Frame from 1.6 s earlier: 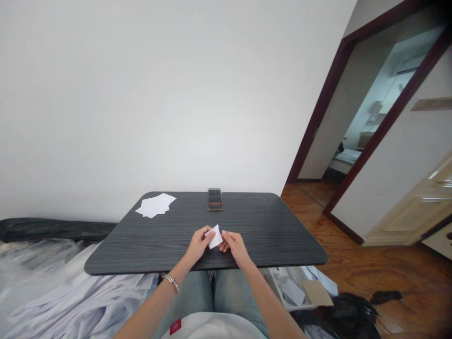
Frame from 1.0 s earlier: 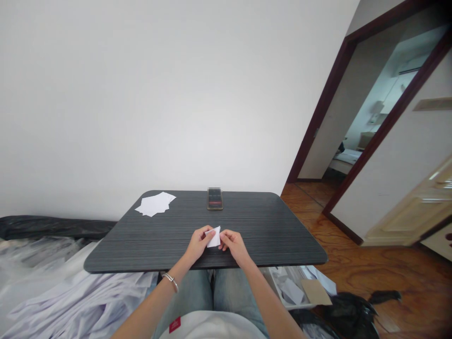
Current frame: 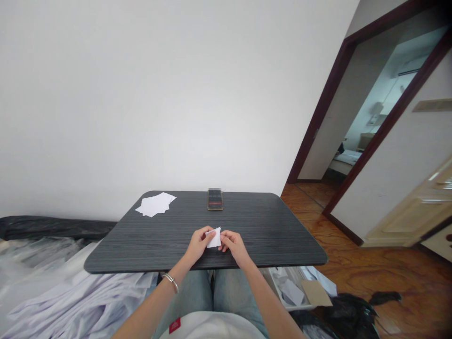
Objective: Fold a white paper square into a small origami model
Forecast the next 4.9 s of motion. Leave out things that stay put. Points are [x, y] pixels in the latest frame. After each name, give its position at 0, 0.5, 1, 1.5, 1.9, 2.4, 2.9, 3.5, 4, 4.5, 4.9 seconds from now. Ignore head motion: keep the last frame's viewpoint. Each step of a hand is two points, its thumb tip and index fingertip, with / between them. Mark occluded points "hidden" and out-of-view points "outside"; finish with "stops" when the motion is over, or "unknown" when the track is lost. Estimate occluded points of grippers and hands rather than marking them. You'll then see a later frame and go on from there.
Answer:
left hand: [216, 233]/[216, 239] [216, 234]/[218, 236] [213, 230]/[213, 230] [219, 237]/[220, 231] [216, 238]/[222, 232] [215, 236]/[216, 239] [215, 235]/[215, 239] [212, 236]/[215, 228] [212, 233]/[217, 227] [210, 233]/[215, 233] [211, 235]/[214, 236]
right hand: [220, 236]/[217, 240] [219, 242]/[218, 240] [216, 244]/[218, 245] [221, 234]/[223, 238] [219, 234]/[222, 238] [221, 234]/[223, 238] [220, 233]/[220, 230] [220, 236]/[219, 235] [219, 238]/[218, 234] [216, 238]/[216, 233] [215, 238]/[213, 233]

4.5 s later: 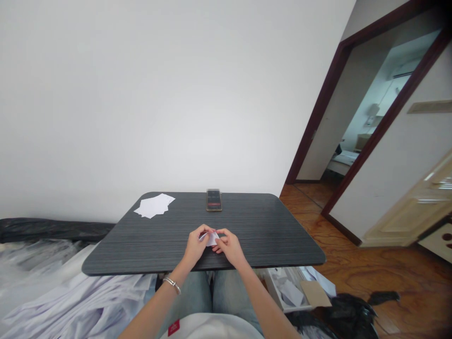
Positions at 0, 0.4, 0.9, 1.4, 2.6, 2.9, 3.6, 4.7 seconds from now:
left hand: [209, 234]/[214, 234] [210, 236]/[213, 237] [216, 238]/[218, 231] [214, 234]/[216, 224] [211, 232]/[213, 225] stops

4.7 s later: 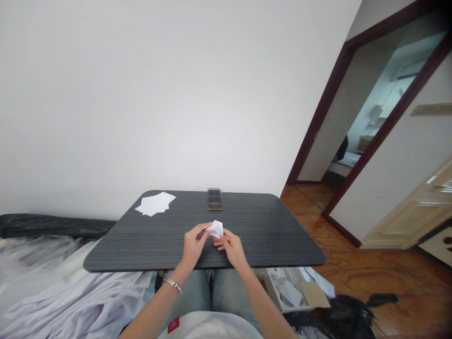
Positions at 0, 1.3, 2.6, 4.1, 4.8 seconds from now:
left hand: [210, 231]/[213, 225] [209, 232]/[211, 228] [211, 234]/[215, 226] [214, 232]/[217, 228] [215, 239]/[218, 235]
right hand: [219, 234]/[216, 229] [220, 236]/[217, 226] [218, 238]/[214, 230] [221, 235]/[215, 231] [226, 244]/[223, 238]

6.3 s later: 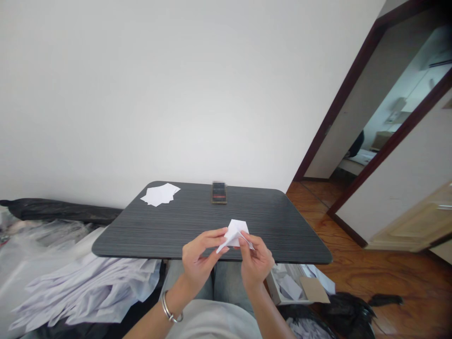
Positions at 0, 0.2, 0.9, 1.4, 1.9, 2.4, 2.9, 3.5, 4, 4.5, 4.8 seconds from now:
folded white origami paper: [234, 234] [235, 234] [231, 232] [225, 231] stops
left hand: [223, 248]/[226, 243] [223, 248]/[227, 244] [218, 243]/[227, 233] [224, 233]/[225, 221] [215, 234]/[222, 218] [223, 244]/[225, 221] [219, 233]/[222, 223] [219, 230]/[219, 216] [217, 232]/[222, 221] stops
right hand: [240, 240]/[238, 236] [240, 240]/[238, 235] [237, 235]/[235, 234] [231, 232]/[228, 234] [226, 235]/[226, 231] [229, 233]/[229, 231] [226, 234]/[225, 233] [222, 235]/[224, 230] [225, 235]/[224, 234] [225, 240]/[225, 228] [230, 236]/[227, 228]

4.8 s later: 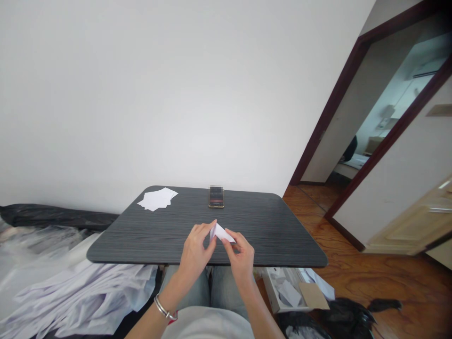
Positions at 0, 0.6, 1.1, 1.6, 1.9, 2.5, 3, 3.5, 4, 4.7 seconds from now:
folded white origami paper: [220, 233] [224, 234] [227, 234] [227, 235] [226, 236] [222, 236] [221, 242] [219, 245] [222, 248] [220, 245]
left hand: [214, 236]/[219, 222] [218, 240]/[223, 227] [219, 242]/[225, 229] [221, 243]/[226, 230] [220, 241]/[225, 230] [214, 236]/[219, 232] [222, 241]/[224, 235] [224, 243]/[224, 238] [225, 245]/[225, 240] [219, 242]/[222, 235]

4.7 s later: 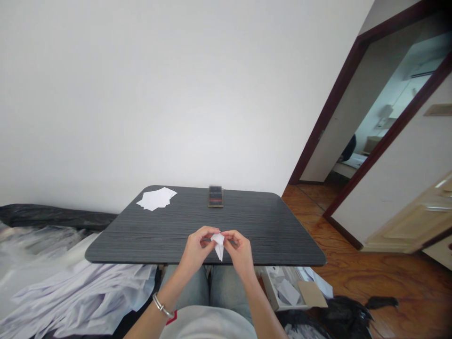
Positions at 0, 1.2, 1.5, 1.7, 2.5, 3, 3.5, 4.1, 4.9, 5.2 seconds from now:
folded white origami paper: [219, 244] [217, 234] [217, 234] [216, 236] [216, 236] [219, 238] stops
right hand: [224, 238]/[221, 236] [216, 248]/[217, 236] [221, 244]/[217, 238] [222, 245]/[217, 237] [225, 246]/[219, 238] [226, 245]/[222, 242] [227, 246]/[223, 241] [227, 246]/[222, 244] [227, 247]/[223, 245] [222, 245]/[222, 242]

